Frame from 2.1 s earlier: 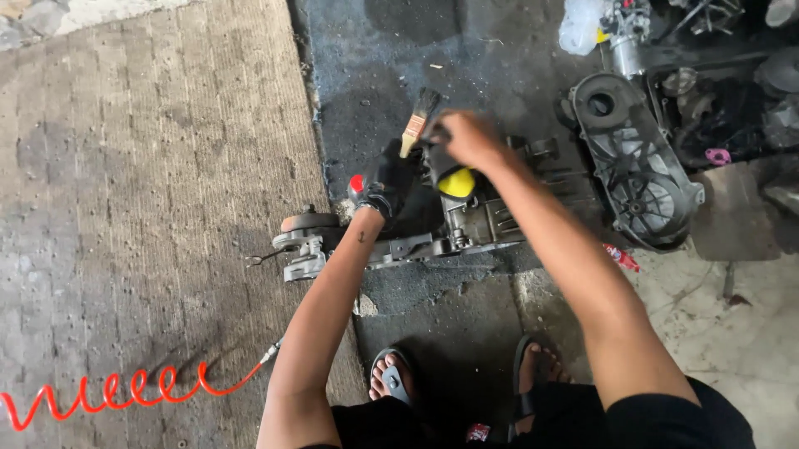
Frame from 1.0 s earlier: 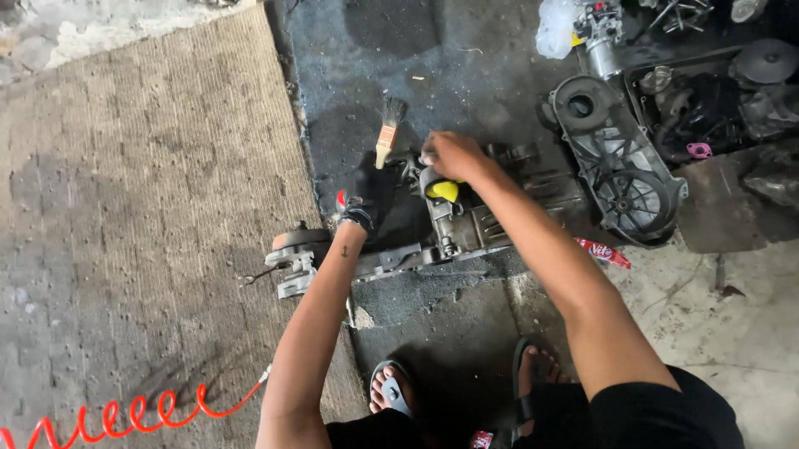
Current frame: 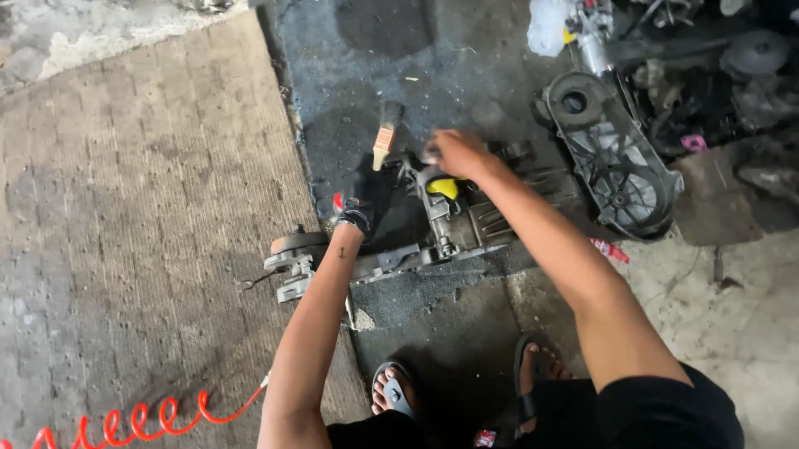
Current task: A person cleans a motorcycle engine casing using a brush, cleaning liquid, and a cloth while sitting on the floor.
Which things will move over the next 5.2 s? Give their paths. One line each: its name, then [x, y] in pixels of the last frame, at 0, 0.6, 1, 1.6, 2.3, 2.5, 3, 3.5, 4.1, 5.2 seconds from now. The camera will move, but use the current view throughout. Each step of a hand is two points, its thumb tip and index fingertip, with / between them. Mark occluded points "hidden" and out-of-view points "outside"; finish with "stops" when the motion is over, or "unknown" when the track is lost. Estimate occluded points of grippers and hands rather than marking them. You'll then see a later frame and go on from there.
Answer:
paintbrush with wooden handle: [386, 136] [404, 129] [402, 125] [394, 132] [390, 128] [390, 127] [390, 125] [391, 127] [403, 124] [405, 127]
gray and yellow cloth: [439, 180] [456, 190] [450, 186] [448, 186] [422, 182] [440, 181] [434, 185] [422, 189] [445, 184] [436, 201]
left hand: [379, 158]/[384, 155] [413, 159]/[397, 149] [413, 162]/[397, 151] [411, 166]/[395, 157] [400, 151]/[388, 151] [398, 153]/[387, 152] [400, 154]/[390, 153] [400, 157]/[389, 154] [411, 158]/[397, 152] [411, 156]/[399, 158]
right hand: [436, 158]/[433, 146] [451, 169]/[445, 160] [449, 171]/[442, 161] [438, 164]/[438, 153] [419, 159]/[409, 156] [441, 157]/[432, 151] [434, 157]/[426, 153] [423, 162]/[415, 158] [447, 160]/[443, 150] [430, 178]/[424, 172]

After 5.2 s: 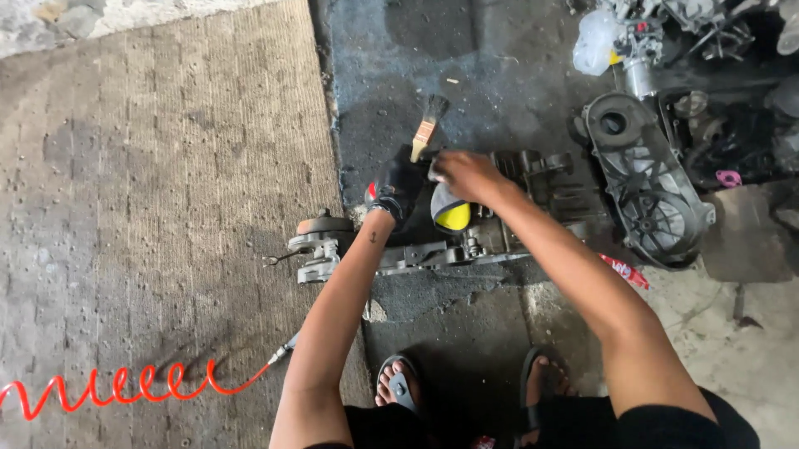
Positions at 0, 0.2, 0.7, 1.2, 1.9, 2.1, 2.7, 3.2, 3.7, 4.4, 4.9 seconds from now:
gray and yellow cloth: [449, 203] [460, 207] [455, 194] [463, 183] [443, 218] [446, 240] [469, 186] [489, 140] [482, 192] [499, 181] [508, 211]
left hand: [429, 157]/[417, 158] [429, 164]/[414, 155] [426, 164]/[411, 156] [421, 162]/[401, 150] [420, 163]/[404, 148] [420, 162]/[406, 147] [415, 165]/[402, 151] [422, 167]/[401, 149] [421, 168]/[409, 158] [414, 160]/[411, 152] [421, 168]/[406, 151]
right hand: [446, 181]/[440, 174] [460, 185]/[455, 180] [458, 171]/[450, 168] [465, 156]/[464, 146] [442, 202]/[440, 196] [433, 222]/[433, 219] [472, 165]/[473, 159] [488, 121]/[486, 119] [475, 172]/[472, 164] [495, 158]/[488, 155] [507, 190]/[500, 186]

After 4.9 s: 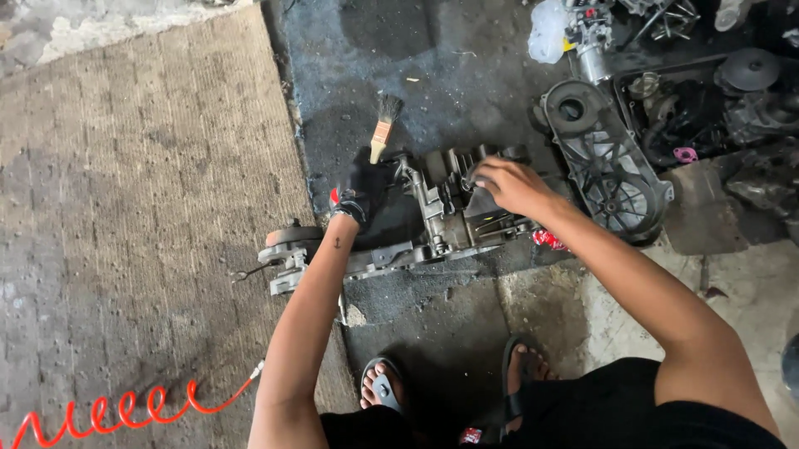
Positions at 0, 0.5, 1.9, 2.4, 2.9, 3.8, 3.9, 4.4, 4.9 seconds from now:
paintbrush with wooden handle: [382, 130] [386, 124] [385, 131] [385, 127] [390, 140] [394, 134] [388, 135] [389, 140] [398, 132]
gray and yellow cloth: [483, 203] [486, 195] [494, 185] [490, 194] [492, 205] [488, 207] [488, 208] [487, 204] [480, 199]
left hand: [394, 168]/[379, 151] [398, 168]/[381, 157] [396, 174]/[378, 158] [390, 169]/[375, 151] [384, 160]/[389, 155] [371, 154]/[388, 154] [370, 154]/[391, 156] [374, 159]/[383, 157] [406, 165]/[386, 153]
right hand: [480, 183]/[474, 180] [492, 175]/[483, 172] [492, 160]/[488, 151] [487, 174]/[475, 168] [485, 176]/[472, 177] [487, 186]/[471, 180] [487, 190]/[471, 181] [493, 187]/[477, 181] [487, 184]/[468, 183]

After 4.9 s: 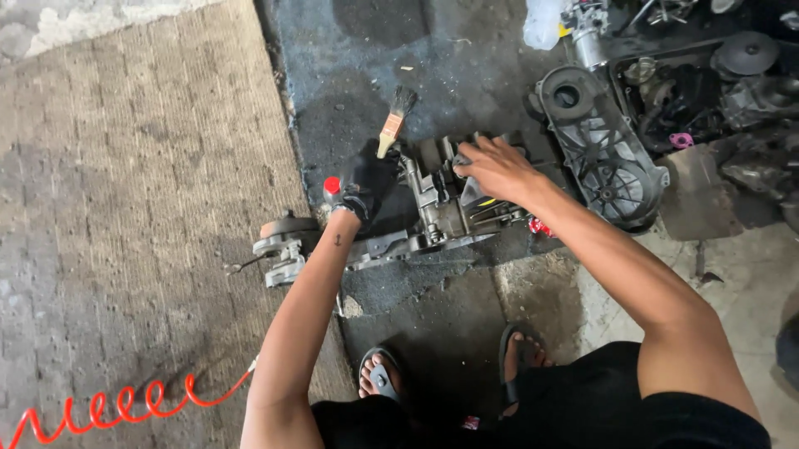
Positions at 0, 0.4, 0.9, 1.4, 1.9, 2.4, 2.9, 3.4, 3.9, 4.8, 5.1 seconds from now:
gray and yellow cloth: [477, 190] [483, 184] [471, 191] [486, 175] [480, 191] [477, 194] [474, 197] [478, 200] [470, 200] [465, 210] [460, 207]
left hand: [402, 156]/[381, 144] [402, 161]/[383, 147] [384, 150]/[380, 147] [407, 164]/[382, 148] [405, 162]/[388, 149] [401, 156]/[388, 147] [402, 158]/[388, 148] [406, 158]/[389, 149] [406, 159]/[390, 150] [405, 161]/[385, 148] [406, 167]/[386, 154]
right hand: [484, 175]/[465, 173] [485, 159]/[472, 158] [468, 165]/[463, 161] [483, 151]/[474, 152] [476, 168]/[468, 171] [477, 174]/[470, 174] [475, 179]/[467, 179] [474, 175]/[465, 169] [465, 185]/[463, 180] [457, 181]/[457, 181] [455, 176]/[455, 178]

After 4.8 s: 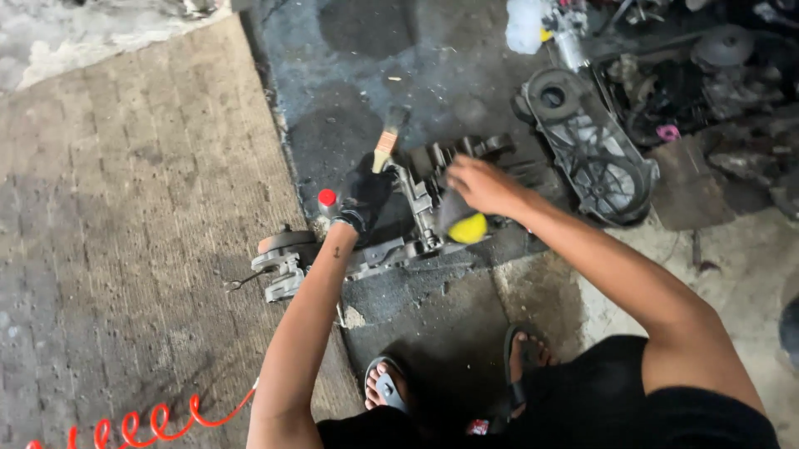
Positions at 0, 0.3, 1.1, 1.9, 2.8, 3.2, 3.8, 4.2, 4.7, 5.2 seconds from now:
gray and yellow cloth: [461, 215] [455, 212] [450, 214] [454, 220] [456, 220] [454, 207] [453, 206] [445, 215] [443, 219] [448, 220]
right hand: [452, 186]/[452, 186] [451, 182]/[450, 183] [456, 200]/[450, 196] [458, 208]/[453, 206] [455, 201]/[450, 197] [449, 186]/[443, 180] [447, 182]/[438, 170] [447, 196]/[435, 177] [453, 201]/[433, 189] [453, 226]/[441, 220]

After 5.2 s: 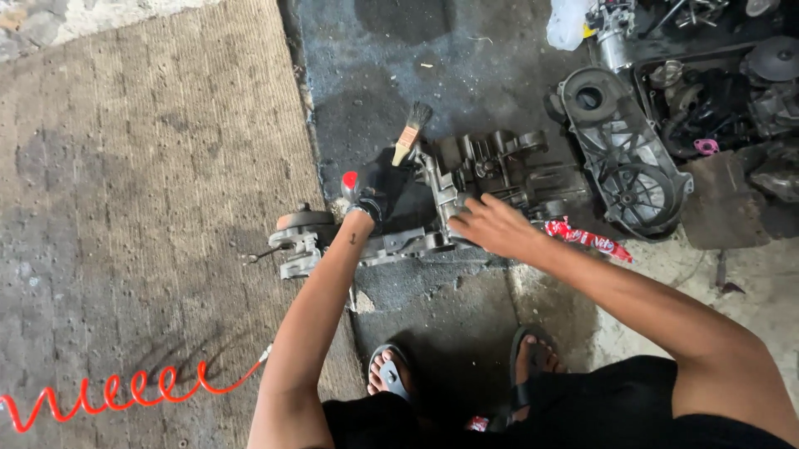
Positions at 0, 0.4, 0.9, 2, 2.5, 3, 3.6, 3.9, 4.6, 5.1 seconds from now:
gray and yellow cloth: [464, 218] [492, 224] [505, 223] [453, 253] [459, 257] [453, 236] [517, 184] stops
left hand: [415, 162]/[399, 152] [420, 161]/[404, 148] [419, 171]/[402, 148] [389, 161]/[394, 155] [417, 164]/[396, 149] [422, 167]/[401, 153] [377, 151]/[392, 149] [410, 167]/[388, 151] [382, 161]/[386, 155] [375, 155]/[385, 150]
right hand: [470, 224]/[458, 217] [482, 198]/[496, 196] [508, 188]/[487, 175] [454, 250]/[453, 243] [458, 248]/[458, 241] [460, 232]/[451, 220] [531, 170]/[518, 155] [521, 182]/[512, 168] [529, 179]/[511, 168] [534, 178]/[514, 166]

